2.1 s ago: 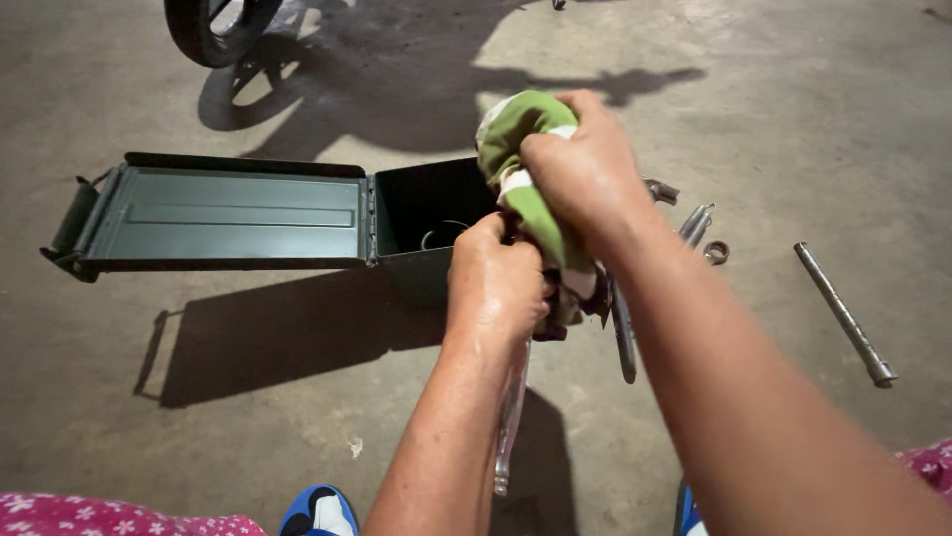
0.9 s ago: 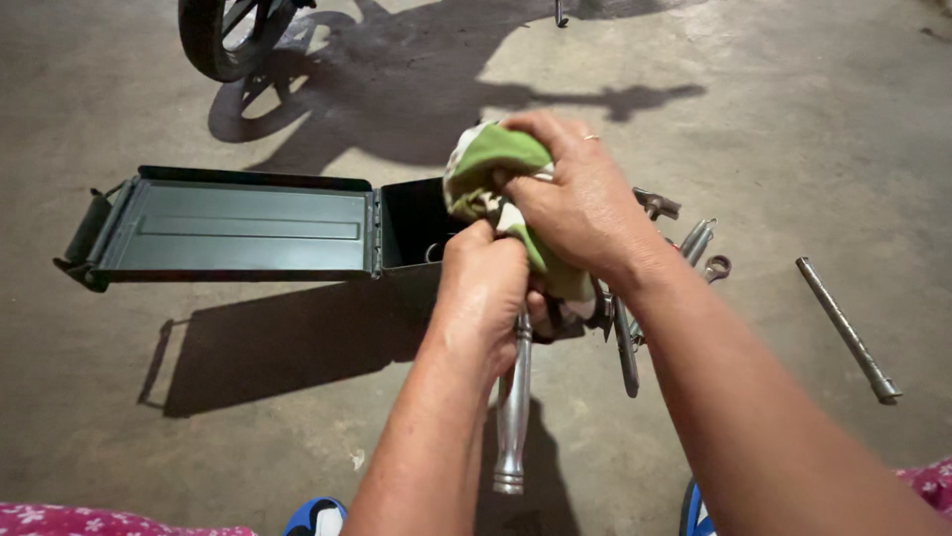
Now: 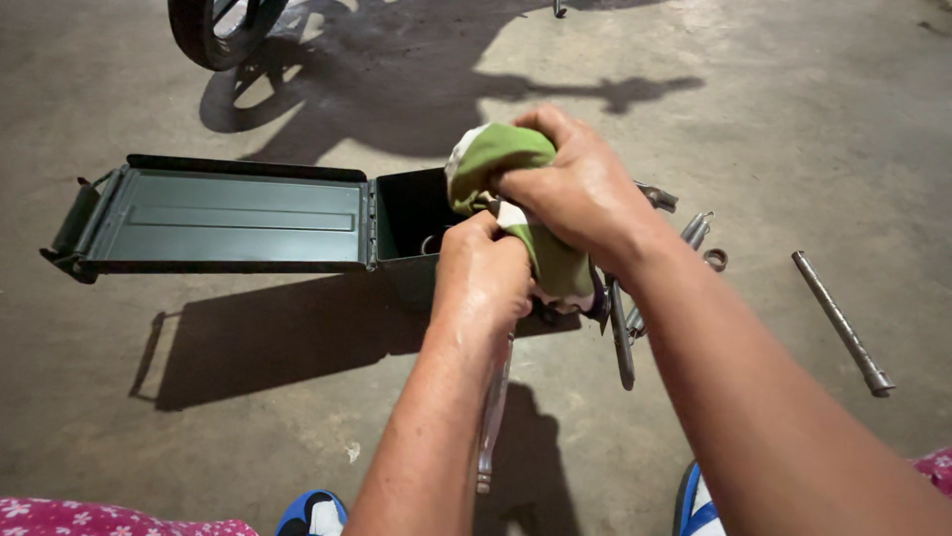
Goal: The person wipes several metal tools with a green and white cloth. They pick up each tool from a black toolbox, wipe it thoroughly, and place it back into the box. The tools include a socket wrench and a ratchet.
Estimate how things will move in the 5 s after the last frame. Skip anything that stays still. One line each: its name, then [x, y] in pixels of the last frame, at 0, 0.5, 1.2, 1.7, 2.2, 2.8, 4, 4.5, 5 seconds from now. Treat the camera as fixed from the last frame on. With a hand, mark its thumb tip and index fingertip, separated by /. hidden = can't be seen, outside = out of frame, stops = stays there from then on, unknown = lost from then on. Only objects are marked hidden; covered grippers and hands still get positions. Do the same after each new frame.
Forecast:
chrome ratchet wrench: [509, 342] hidden hidden [523, 180] [511, 355] hidden [520, 325] [509, 297] [505, 162]
green and white cloth: [524, 216] [536, 201] [548, 188] [569, 160] [540, 190] [565, 182] [522, 185] [538, 177] [584, 176]
left hand: [520, 235]/[536, 240] [521, 232]/[528, 220] [525, 218]/[536, 196] [530, 192]/[525, 151] [519, 225]/[545, 209] [524, 219]/[535, 178] [521, 231]/[541, 227] [509, 188]/[522, 188] [529, 177]/[535, 172]
right hand: [506, 187]/[501, 147] [525, 143]/[516, 130] [529, 122]/[520, 119] [561, 78]/[539, 87] [532, 108]/[536, 93] [553, 117]/[539, 110] [518, 131]/[543, 98] [535, 143]/[537, 102] [568, 65]/[531, 81]

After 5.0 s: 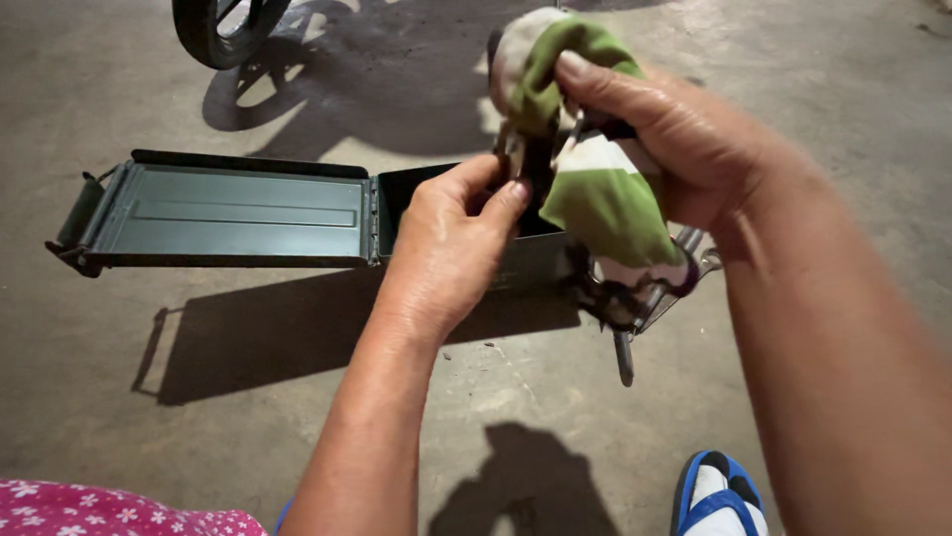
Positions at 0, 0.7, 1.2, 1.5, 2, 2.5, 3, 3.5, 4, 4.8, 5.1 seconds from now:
chrome ratchet wrench: [509, 158] [531, 152] [401, 340] [397, 340] [519, 315] [518, 308] [518, 296] [533, 305] [512, 295] [501, 295] [512, 299]
green and white cloth: [588, 171] [594, 166] [576, 204] [605, 170] [548, 143] [581, 160] [558, 148] [515, 141] [498, 155] [491, 168] [513, 157]
left hand: [533, 172]/[538, 168] [544, 171]/[532, 136] [528, 212]/[533, 194] [552, 180]/[537, 147] [512, 176]/[540, 130] [542, 166]/[567, 162] [512, 207]/[535, 193] [522, 207]/[538, 206] [501, 196]/[524, 208] [494, 193]/[510, 205] [503, 201]/[517, 210]
right hand: [572, 59]/[535, 76] [602, 31]/[551, 52] [534, 133]/[531, 115] [592, 37]/[552, 79] [585, 36]/[529, 76] [591, 32]/[564, 29] [601, 30]/[574, 24] [527, 95]/[541, 60] [482, 162]/[491, 97] [478, 157]/[495, 96] [500, 145]/[513, 101]

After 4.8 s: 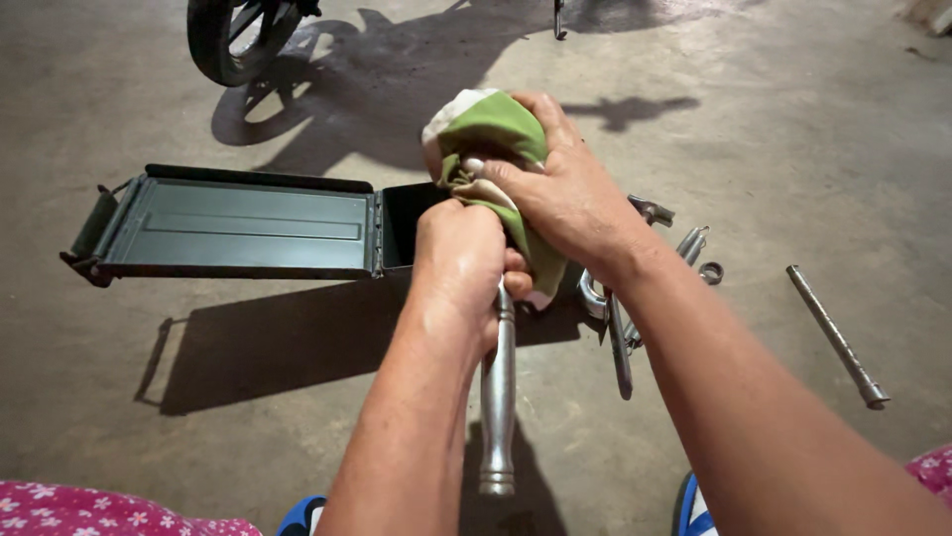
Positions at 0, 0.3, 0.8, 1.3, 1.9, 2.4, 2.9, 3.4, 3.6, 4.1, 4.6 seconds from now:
chrome ratchet wrench: [504, 302] [514, 306] [483, 286] [498, 168] [483, 314] [472, 303] [496, 287] [472, 270] [463, 290] [515, 175] [523, 183]
green and white cloth: [495, 179] [517, 169] [567, 177] [558, 191] [550, 178] [593, 214] [581, 220] [527, 203] [565, 197] [568, 163] [589, 133]
left hand: [498, 203]/[514, 214] [507, 210]/[520, 220] [478, 176]/[493, 161] [493, 178]/[491, 127] [492, 168]/[517, 166] [473, 172]/[489, 157] [570, 137]/[518, 138] [506, 128]/[461, 126] [472, 137]/[479, 153] [524, 178]/[512, 154] [529, 189]/[528, 181]
right hand: [483, 168]/[500, 110] [504, 157]/[517, 114] [586, 68]/[525, 108] [547, 93]/[517, 113] [551, 133]/[542, 74] [668, 126]/[619, 116] [608, 151]/[581, 152] [559, 189]/[518, 165] [619, 138]/[570, 122] [589, 120]/[557, 127] [566, 145]/[566, 126]

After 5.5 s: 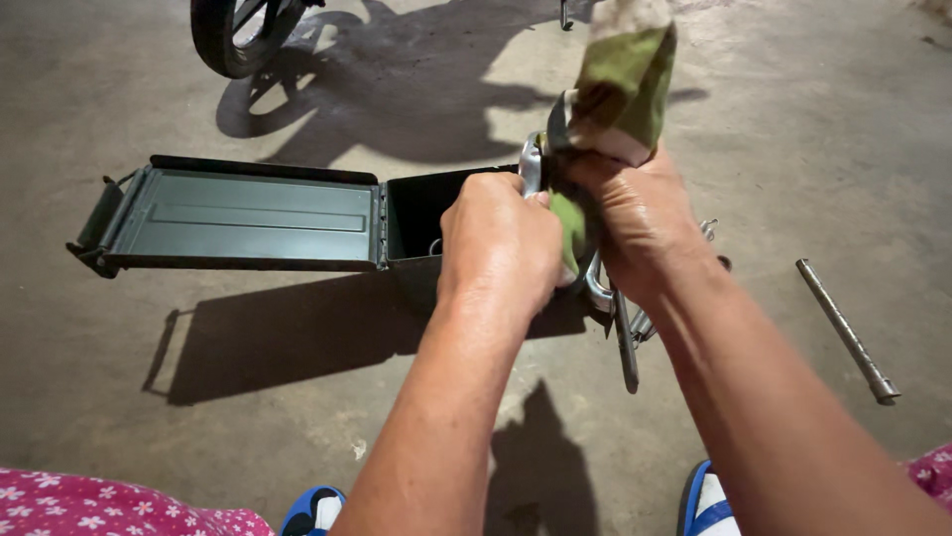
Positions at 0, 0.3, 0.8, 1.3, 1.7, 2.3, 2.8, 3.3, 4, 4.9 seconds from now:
chrome ratchet wrench: [531, 179] [540, 177] [522, 167] [529, 182] [513, 313] [524, 164] [500, 344] [499, 307] [529, 171] [535, 189]
green and white cloth: [595, 127] [601, 135] [574, 128] [585, 138] [545, 126] [582, 110] [567, 111] [551, 114] [589, 119] [590, 162]
left hand: [545, 190]/[544, 201] [549, 191]/[548, 193] [530, 194]/[543, 185] [542, 195]/[543, 190] [520, 207]/[543, 200] [532, 186]/[537, 179] [515, 210]/[538, 181] [514, 202]/[546, 182] [539, 176]/[544, 166] [543, 195]/[543, 179]
right hand: [563, 162]/[574, 124] [575, 135]/[572, 132] [545, 151]/[579, 86] [565, 127]/[554, 116] [541, 160]/[537, 79] [544, 121]/[547, 100] [538, 129]/[552, 75] [527, 131]/[544, 76] [568, 108]/[561, 98] [582, 127]/[568, 135]

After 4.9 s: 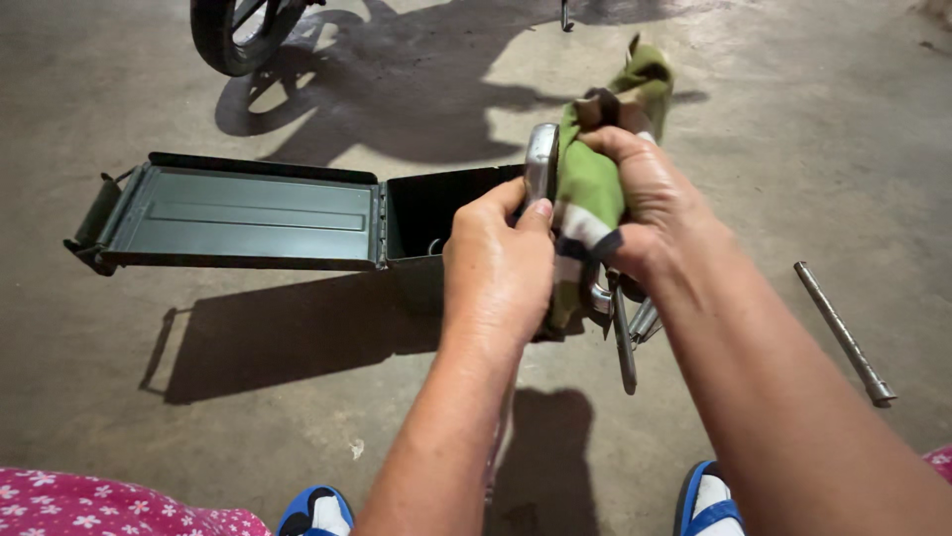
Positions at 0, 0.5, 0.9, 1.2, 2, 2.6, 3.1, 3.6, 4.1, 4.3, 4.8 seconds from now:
chrome ratchet wrench: [535, 194] [532, 314] [539, 304] [547, 292] [528, 306] [518, 316] [519, 349] [509, 340] [519, 351] [504, 319] [504, 342]
green and white cloth: [591, 167] [584, 119] [604, 100] [623, 108] [513, 103] [521, 114] [563, 101] [508, 112] [540, 102] [517, 107] [501, 109]
left hand: [543, 200]/[544, 184] [534, 194]/[561, 188] [556, 203]/[563, 193] [556, 180]/[570, 206] [539, 198]/[553, 179] [527, 202]/[537, 180] [546, 191]/[550, 163] [513, 212]/[519, 155] [534, 203]/[536, 178] [504, 199]/[518, 153] [508, 208]/[523, 172]
right hand: [583, 132]/[569, 140] [553, 141]/[562, 117] [573, 123]/[579, 93] [594, 108]/[581, 109] [520, 128]/[512, 61] [516, 151]/[528, 77] [534, 96]/[532, 70] [487, 140]/[497, 114] [550, 131]/[534, 102] [517, 167]/[508, 161] [501, 146]/[506, 91]

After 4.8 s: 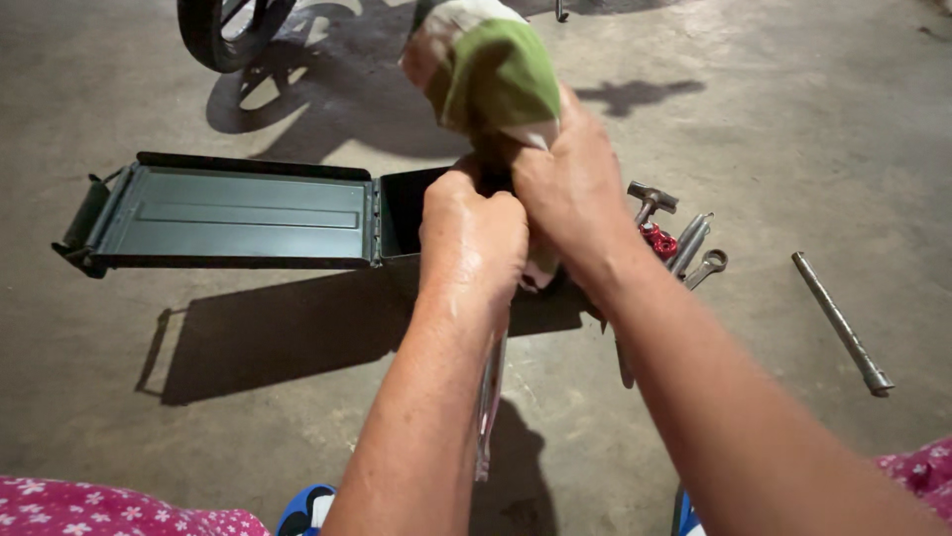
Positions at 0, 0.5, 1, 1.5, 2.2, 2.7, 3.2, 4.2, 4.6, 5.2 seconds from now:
chrome ratchet wrench: [501, 335] [521, 331] [520, 304] [519, 287] [513, 361] [543, 196] [542, 256] stops
green and white cloth: [498, 101] [565, 102] [568, 116] [568, 124] [537, 90] [587, 107] [631, 129] [604, 111] [603, 106] [608, 103]
left hand: [505, 201]/[521, 165] [539, 206]/[541, 187] [519, 174]/[522, 147] [517, 164]/[532, 146] [530, 179]/[523, 142] [557, 205]/[544, 157] [561, 152]/[568, 125] [532, 144]/[543, 147] [525, 140]/[542, 146] [538, 144]/[550, 153]
right hand: [498, 138]/[504, 83] [563, 130]/[545, 111] [539, 131]/[531, 114] [538, 146]/[516, 156] [499, 124]/[563, 59] [572, 83]/[562, 88] [613, 104]/[567, 110] [592, 58]/[562, 82] [589, 75]/[558, 100] [604, 74]/[576, 99]

